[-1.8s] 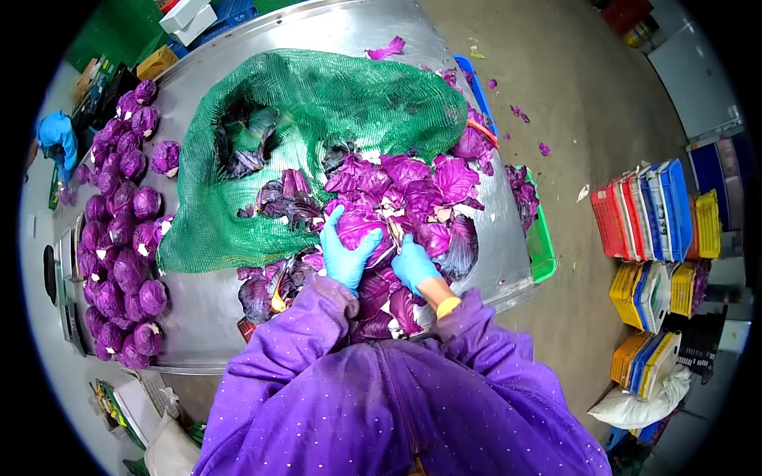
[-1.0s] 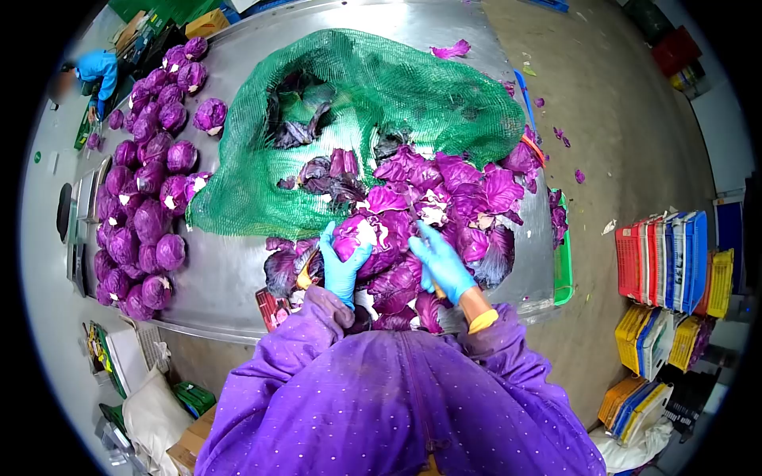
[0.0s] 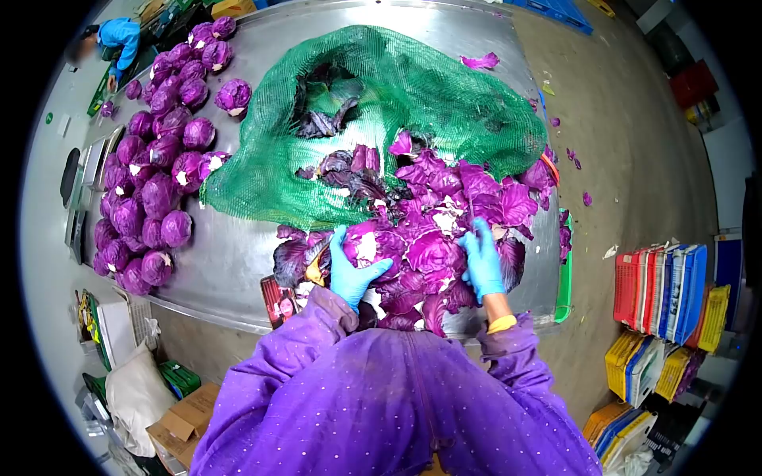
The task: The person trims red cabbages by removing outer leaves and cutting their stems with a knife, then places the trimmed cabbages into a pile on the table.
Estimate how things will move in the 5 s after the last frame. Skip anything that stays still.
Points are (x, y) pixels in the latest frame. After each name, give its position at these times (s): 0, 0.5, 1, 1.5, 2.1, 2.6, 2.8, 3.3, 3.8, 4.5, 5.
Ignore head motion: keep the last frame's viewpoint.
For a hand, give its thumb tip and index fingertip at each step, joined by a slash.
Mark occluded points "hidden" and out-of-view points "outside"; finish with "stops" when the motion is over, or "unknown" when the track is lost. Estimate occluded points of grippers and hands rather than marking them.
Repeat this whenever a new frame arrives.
red cabbage head: (370, 248) (381, 233) (374, 243) (368, 254) (374, 235) (390, 239) (393, 234) (395, 240) (398, 245) (403, 255) (401, 255)
curved knife with wooden handle: (473, 226) (387, 228) (421, 203) (469, 222) (427, 235) (440, 213) (433, 240) (453, 235) (503, 233) (453, 240) (462, 252)
left hand: (386, 261)/(343, 229) (400, 260)/(363, 213) (388, 268)/(356, 219) (363, 247)/(350, 224) (369, 250)/(349, 190) (379, 240)/(366, 202) (374, 229)/(377, 209) (389, 242)/(367, 215) (399, 260)/(367, 214) (395, 272)/(378, 230) (409, 288)/(374, 221)
right hand: (466, 235)/(475, 223) (399, 246)/(403, 211) (423, 213)/(421, 201) (454, 222)/(489, 196) (416, 238)/(412, 227) (409, 244)/(431, 197) (405, 248)/(429, 205) (423, 241)/(429, 221) (492, 222)/(489, 226) (431, 238)/(431, 229) (445, 233)/(447, 225)

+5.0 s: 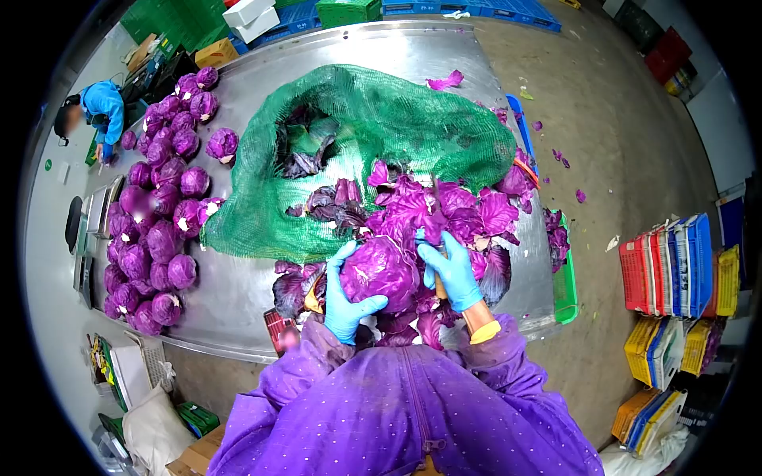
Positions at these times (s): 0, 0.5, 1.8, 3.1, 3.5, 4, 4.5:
red cabbage head: (379, 274) (379, 277) (374, 281) (365, 289) (369, 299) (369, 302) (377, 308)
curved knife with wooden handle: (438, 264) (429, 261) (421, 241) (409, 240) (423, 274) (404, 286) (418, 285)
left hand: (387, 302)/(352, 246) (385, 309)/(355, 248) (386, 309)/(362, 252) (330, 285)/(355, 249) (334, 279)/(368, 261) (341, 287)/(370, 267) (354, 288)/(381, 273)
right hand: (418, 249)/(421, 241) (405, 271)/(407, 252) (408, 277)/(404, 259) (399, 277)/(389, 254) (402, 299)/(400, 280) (393, 313)/(390, 266) (404, 303)/(408, 294)

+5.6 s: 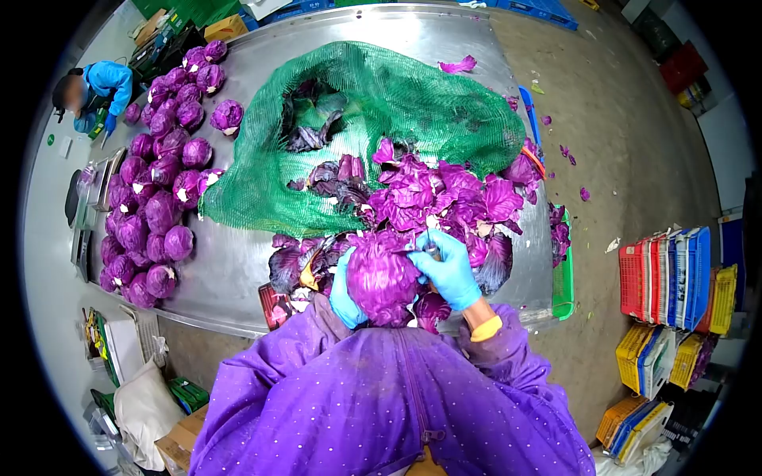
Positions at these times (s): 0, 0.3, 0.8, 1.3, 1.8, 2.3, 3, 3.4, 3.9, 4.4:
red cabbage head: (382, 281) (382, 281) (346, 239) (347, 246) (152, 226) (144, 222) (163, 196) (232, 178) (296, 219) (297, 223)
curved knife with wooden handle: (432, 244) (438, 244) (426, 253) (402, 272) (406, 283) (395, 277) (381, 255) (263, 156) (330, 191) (346, 215)
left hand: (387, 260)/(398, 247) (343, 243)/(373, 240) (311, 220)/(349, 208) (311, 234)/(344, 220) (131, 245)/(145, 217) (126, 245)/(137, 226) (144, 216)/(154, 198) (197, 190)/(212, 170) (255, 223)/(301, 202) (253, 224)/(297, 202)
right hand: (410, 259)/(415, 256) (420, 285)/(424, 276) (396, 264)/(403, 232) (376, 267)/(375, 256) (393, 257)/(387, 260) (378, 252)/(379, 266) (368, 259)/(370, 246) (244, 197)/(262, 137) (310, 228)/(318, 186) (316, 230)/(327, 188)

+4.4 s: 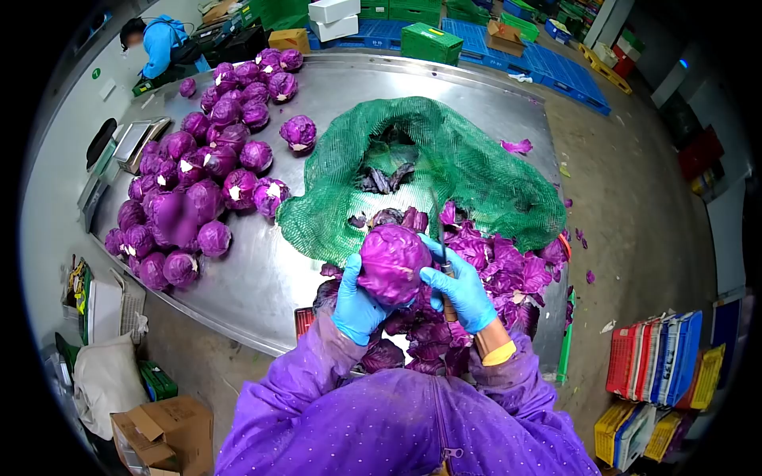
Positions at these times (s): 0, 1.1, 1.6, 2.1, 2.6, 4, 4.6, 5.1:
red cabbage head: (393, 264) (417, 295) (420, 297) (415, 301) (404, 298) (423, 307) (417, 291) (411, 293)
curved knife with wooden handle: (444, 268) (431, 288) (432, 286) (458, 271) (522, 278) (426, 289) (503, 285) (456, 281)
left hand: (352, 254)/(386, 243) (433, 310)/(407, 282) (435, 314)/(408, 290) (420, 319)/(396, 296) (392, 317)/(386, 272) (417, 328)/(406, 276) (402, 316)/(401, 263) (387, 282)/(395, 266)
right hand: (421, 275)/(425, 239) (440, 310)/(453, 284) (440, 303)/(450, 281) (462, 281)/(460, 269) (523, 274)/(524, 261) (450, 305)/(451, 293) (489, 288)/(487, 263) (438, 290)/(444, 270)

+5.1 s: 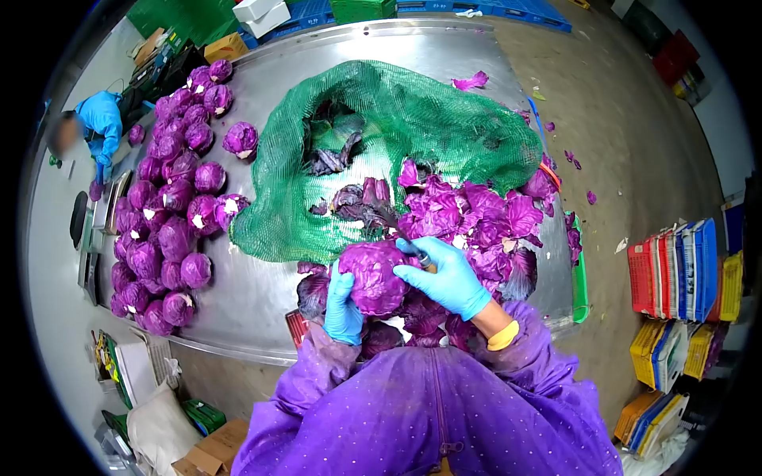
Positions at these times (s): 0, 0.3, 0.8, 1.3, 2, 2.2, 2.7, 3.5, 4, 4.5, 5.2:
red cabbage head: (374, 277) (377, 284) (386, 291) (414, 275) (430, 258) (429, 248) (430, 246) (395, 251) (403, 259) (410, 263) (400, 282)
curved knife with wooden handle: (417, 253) (385, 257) (449, 232) (453, 240) (461, 254) (457, 271) (449, 271) (494, 239) (429, 249) (436, 246) (481, 232)
left hand: (345, 273)/(355, 250) (367, 280)/(364, 253) (369, 293)/(376, 261) (395, 286)/(367, 242) (443, 286)/(410, 230) (443, 271)/(411, 228) (443, 253)/(412, 220) (400, 257)/(372, 235) (410, 262)/(382, 253) (419, 266)/(390, 257) (382, 277)/(392, 271)
right hand: (398, 269)/(401, 244) (405, 279)/(407, 252) (438, 237)/(439, 230) (444, 254)/(436, 255) (447, 260)/(447, 263) (447, 282)/(450, 282) (442, 279)/(447, 279) (486, 244)/(472, 249) (427, 253)/(443, 239) (440, 251)/(437, 240) (473, 239)/(481, 226)

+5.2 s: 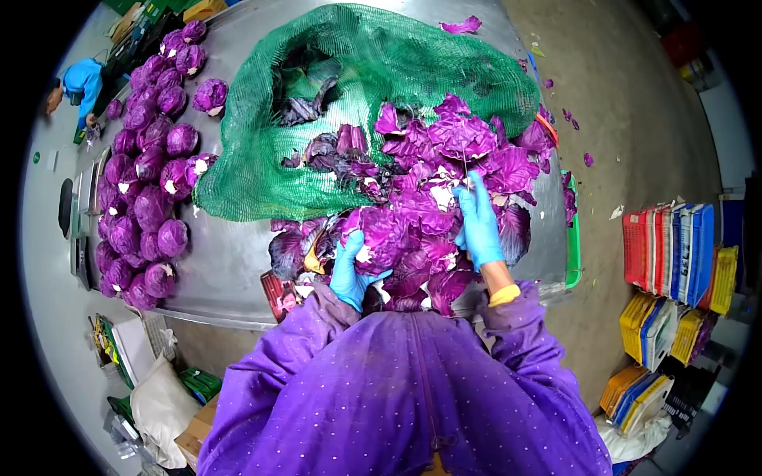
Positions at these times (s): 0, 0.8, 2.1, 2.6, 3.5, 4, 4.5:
red cabbage head: (376, 239) (392, 242) (393, 235) (394, 236) (389, 258) (382, 236) (388, 254)
curved knife with wooden handle: (467, 184) (431, 212) (426, 223) (445, 238) (472, 220) (430, 250) (399, 199)
left hand: (355, 234)/(368, 227) (388, 233)/(378, 233) (409, 244)/(381, 229) (388, 242)/(375, 235) (374, 257)/(387, 247) (342, 219)/(381, 213) (360, 226)/(401, 216)
right hand: (457, 193)/(468, 178) (421, 246)/(429, 187) (418, 237)/(425, 208) (426, 230)/(426, 213) (454, 216)/(465, 195) (399, 262)/(410, 214) (400, 245)/(400, 217)

